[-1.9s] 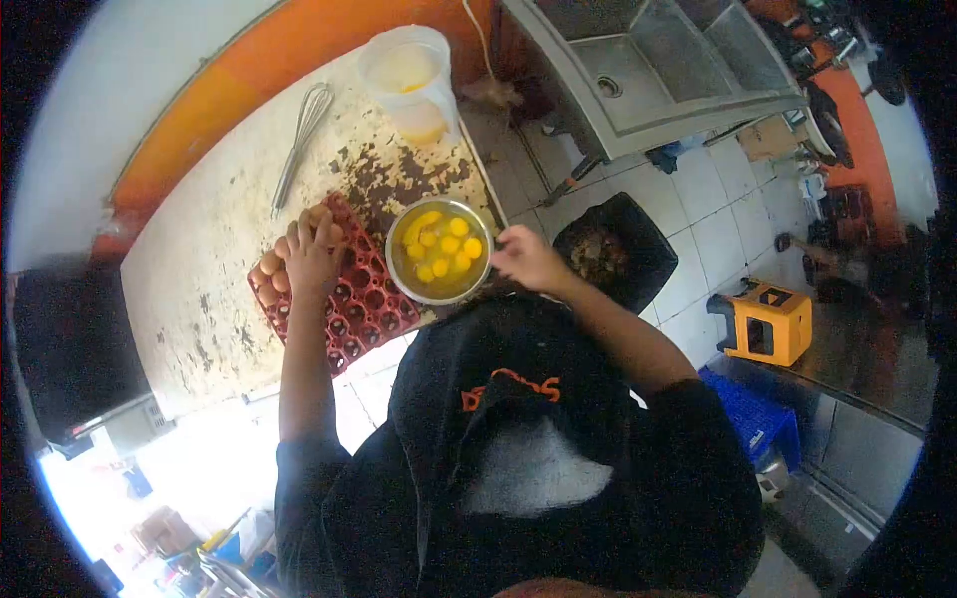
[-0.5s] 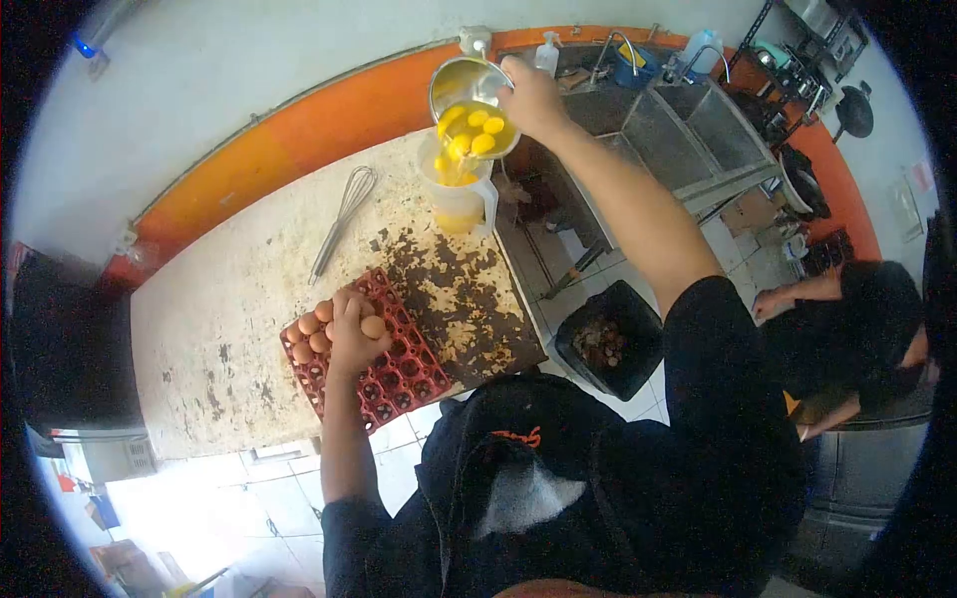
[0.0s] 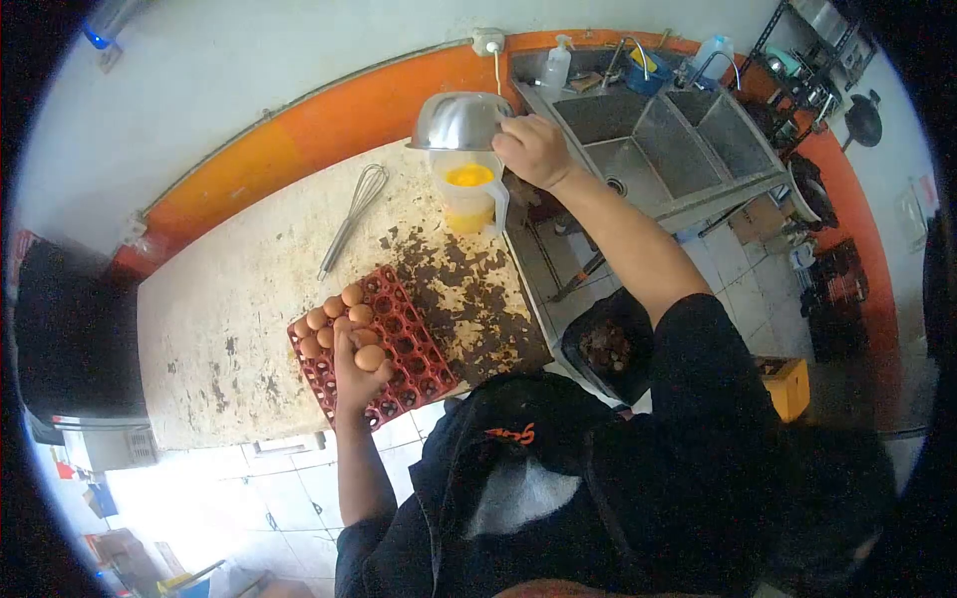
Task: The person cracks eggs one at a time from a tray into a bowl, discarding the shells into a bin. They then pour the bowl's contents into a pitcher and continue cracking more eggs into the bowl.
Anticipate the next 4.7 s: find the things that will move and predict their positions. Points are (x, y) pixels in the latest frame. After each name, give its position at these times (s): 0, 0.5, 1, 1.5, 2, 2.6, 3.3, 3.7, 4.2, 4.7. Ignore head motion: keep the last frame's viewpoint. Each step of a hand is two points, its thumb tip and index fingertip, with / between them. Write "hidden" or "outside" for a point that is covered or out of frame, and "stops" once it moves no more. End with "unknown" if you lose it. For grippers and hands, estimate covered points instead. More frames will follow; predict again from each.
steel mixing bowl: (461, 124) (561, 235) (482, 318) stops
brown egg: hidden hidden (482, 353) (559, 302) (540, 274) (489, 309) (486, 303) (485, 304) (485, 304) hidden
brown egg: (369, 357) (364, 373) (473, 375) (493, 376) hidden hidden hidden hidden hidden hidden
left hand: (389, 359)/(364, 329) (383, 373)/(358, 354) (490, 390)/(470, 360) (513, 388)/(494, 366) (480, 328)/(480, 330) (491, 327)/(477, 297) (490, 318)/(483, 290) (490, 321)/(483, 294) (488, 320)/(483, 293) (481, 321)/(483, 305)
right hand: (496, 144)/(506, 147) (603, 249)/(605, 235) (526, 328)/(528, 308) (551, 303)/(549, 299) (535, 276)/(536, 259) (487, 311)/(467, 300) (487, 315)/(468, 290) (487, 317)/(467, 291) (487, 317)/(470, 295) (496, 313)/(472, 283)

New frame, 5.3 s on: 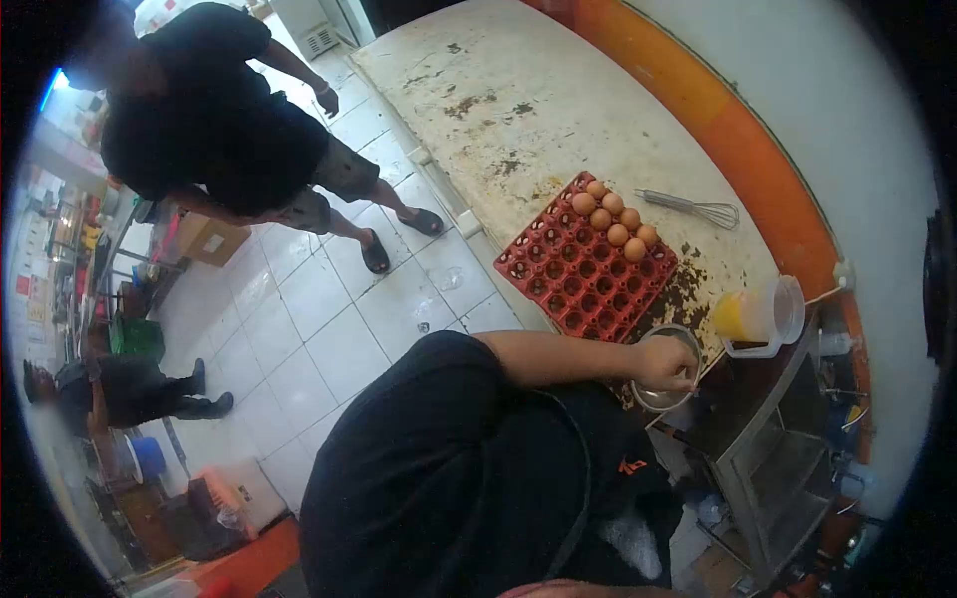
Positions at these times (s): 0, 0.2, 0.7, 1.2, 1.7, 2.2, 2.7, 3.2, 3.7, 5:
brown egg: hidden hidden (690, 412) (699, 399) (705, 379) (700, 374) (695, 410) (690, 440) (685, 465) hidden
brown egg: (634, 248) (634, 248) (634, 248) (634, 248) (634, 248) (634, 248) (634, 248) (634, 248) hidden (680, 325)
left hand: (688, 390)/(684, 376) (699, 374)/(691, 373) (707, 422)/(716, 386) (713, 347)/(708, 326) (696, 382)/(722, 370) (691, 380)/(713, 366) (696, 384)/(714, 370) (698, 376)/(716, 365) (659, 296)/(689, 273) (637, 238)/(643, 230)
right hand: (676, 447)/(675, 443) (669, 459)/(676, 450) (674, 402)/(685, 392) (691, 399)/(710, 395) (698, 381)/(703, 364) (690, 379)/(703, 359) (690, 373)/(697, 359) (694, 377)/(705, 360) (685, 462)/(694, 460) (704, 327)/(698, 312)

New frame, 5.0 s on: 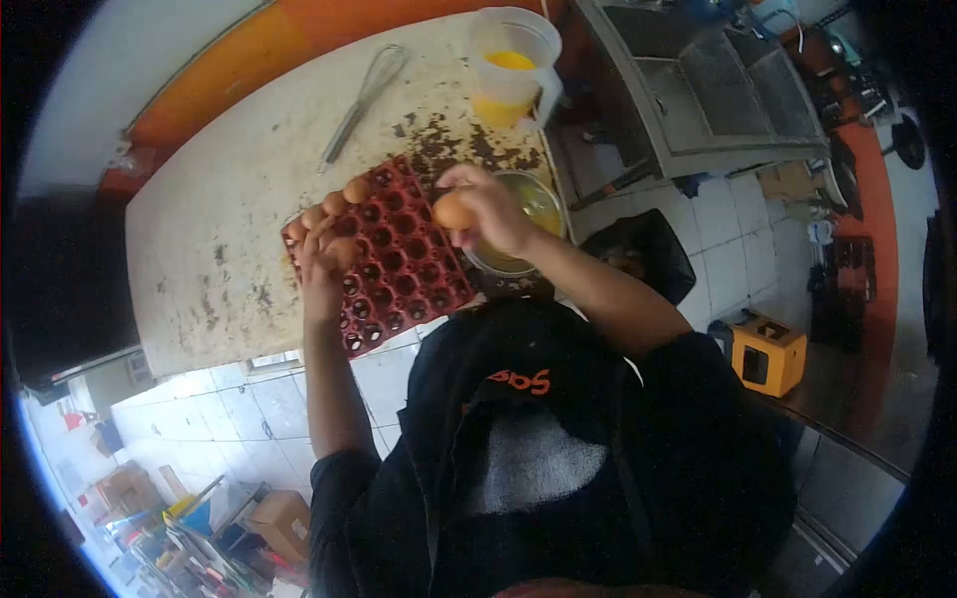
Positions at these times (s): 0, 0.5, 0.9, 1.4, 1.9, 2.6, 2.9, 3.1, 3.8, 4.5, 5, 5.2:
brown egg: (455, 211) (587, 189) (585, 175) (528, 210) (533, 214) hidden hidden hidden hidden hidden hidden hidden
brown egg: (342, 253) (431, 246) (462, 230) hidden hidden (596, 225) (598, 214) (589, 204) (536, 215) (522, 223) (513, 229) (509, 232)
left hand: (333, 241)/(331, 220) (408, 214)/(428, 224) (465, 206)/(460, 191) (517, 232)/(526, 193) (516, 235)/(534, 189) (568, 192)/(595, 196) (547, 198)/(555, 186) (485, 195)/(512, 181) (529, 237)/(537, 196) (540, 240)/(529, 202) (523, 235)/(521, 206) (507, 252)/(518, 213)
right hand: (460, 195)/(442, 190) (580, 201)/(588, 175) (580, 185)/(591, 158) (523, 227)/(510, 204) (526, 242)/(514, 206) (596, 237)/(600, 206) (615, 203)/(599, 196) (586, 212)/(595, 185) (534, 219)/(528, 199) (531, 232)/(519, 202) (529, 232)/(514, 196) (522, 242)/(507, 203)

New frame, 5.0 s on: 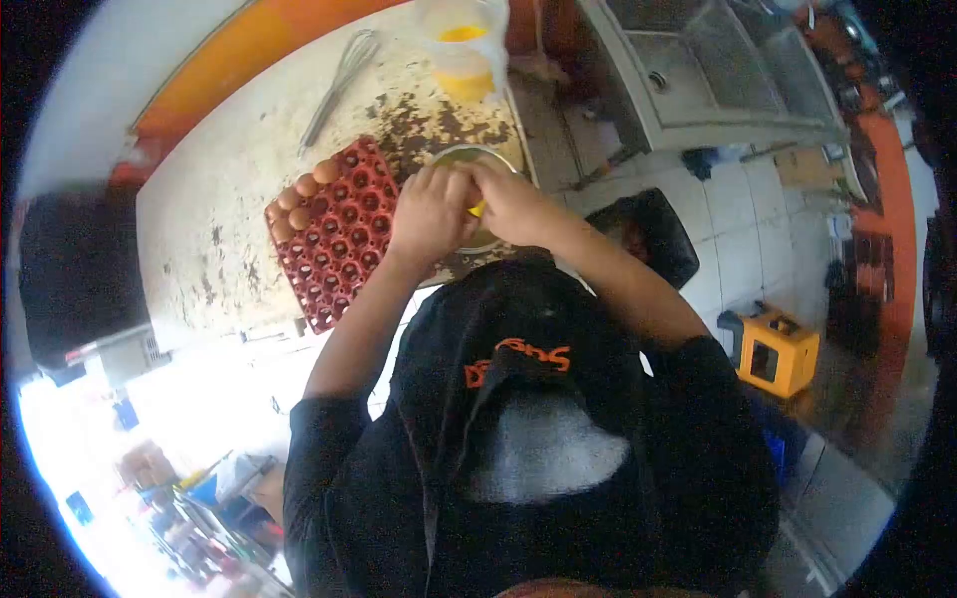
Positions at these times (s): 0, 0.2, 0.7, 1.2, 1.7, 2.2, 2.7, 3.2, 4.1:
brown egg: (299, 218) (299, 218) (299, 218) (290, 221) (295, 222) (573, 157) (536, 165) (475, 200) (471, 207)
brown egg: (283, 230) (283, 230) (281, 232) (265, 295) (291, 332) (358, 253) (411, 250) hidden hidden
left hand: (468, 209)/(461, 179) (453, 227)/(458, 185) (290, 242)/(283, 219) (247, 295)/(260, 278) (266, 334)/(280, 312) (338, 243)/(349, 224) (388, 216)/(412, 209) (476, 220)/(474, 177) (475, 223)/(469, 185)
right hand: (476, 206)/(461, 169) (471, 217)/(455, 177) (586, 205)/(614, 156) (294, 242)/(287, 235) (273, 229)/(272, 218) (557, 164)/(568, 144) (533, 176)/(539, 152) (472, 203)/(462, 175) (475, 220)/(460, 188)

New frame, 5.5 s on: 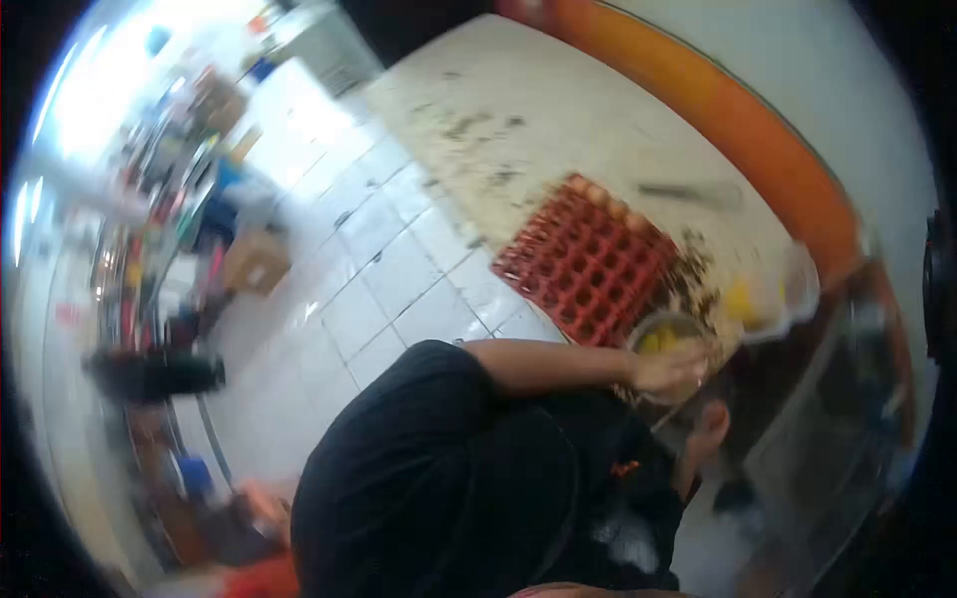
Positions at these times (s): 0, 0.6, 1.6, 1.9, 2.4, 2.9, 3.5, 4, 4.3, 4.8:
left hand: (697, 379)/(713, 352) (664, 351)/(673, 329) (685, 361)/(704, 339) (685, 367)/(702, 341) (679, 372)/(695, 351) (684, 376)/(688, 350) (678, 377)/(689, 347) (682, 378)/(692, 341) (682, 377)/(687, 347) (678, 362)/(691, 342)
right hand: (709, 409)/(722, 404) (709, 382)/(725, 375) (696, 358)/(692, 331) (686, 365)/(690, 331) (680, 367)/(681, 338) (692, 358)/(691, 340) (689, 355)/(687, 338) (685, 361)/(684, 338) (684, 360)/(687, 337) (675, 357)/(687, 334)

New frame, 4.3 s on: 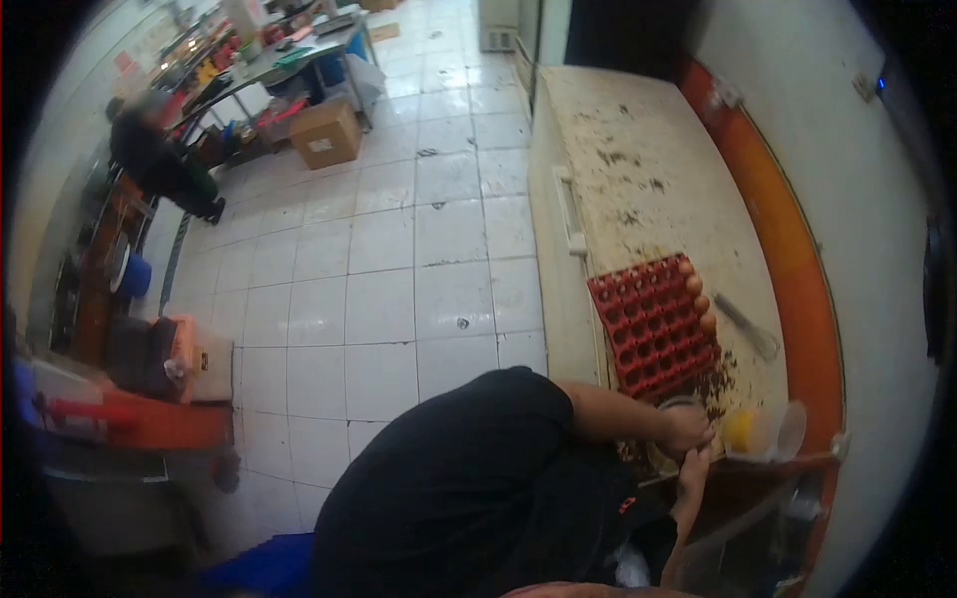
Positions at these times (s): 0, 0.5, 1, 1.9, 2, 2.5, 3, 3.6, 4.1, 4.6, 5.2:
brown egg: (707, 321) (707, 321) (707, 321) (707, 321) (707, 321) (714, 393) (711, 473) (689, 482) (711, 448) (713, 440) (699, 472)
brown egg: (701, 302) (701, 302) (701, 302) (701, 302) (703, 298) (710, 276) (692, 322) (691, 415) hidden hidden hidden
left hand: (683, 455)/(698, 435) (692, 440)/(708, 430) (689, 436)/(711, 431) (702, 318)/(734, 310) (686, 311)/(716, 312) (714, 289)/(714, 279) (707, 306)/(703, 323) (718, 408)/(711, 411) (701, 446)/(729, 444) (704, 446)/(728, 438) (697, 459)/(721, 468)
right hand: (692, 442)/(698, 428) (690, 436)/(703, 424) (687, 440)/(701, 430) (591, 578)/(581, 595) (634, 563)/(631, 578) (700, 312)/(698, 313) (724, 474)/(720, 467) (685, 478)/(701, 481) (705, 453)/(717, 438) (706, 446)/(724, 432) (695, 468)/(704, 459)

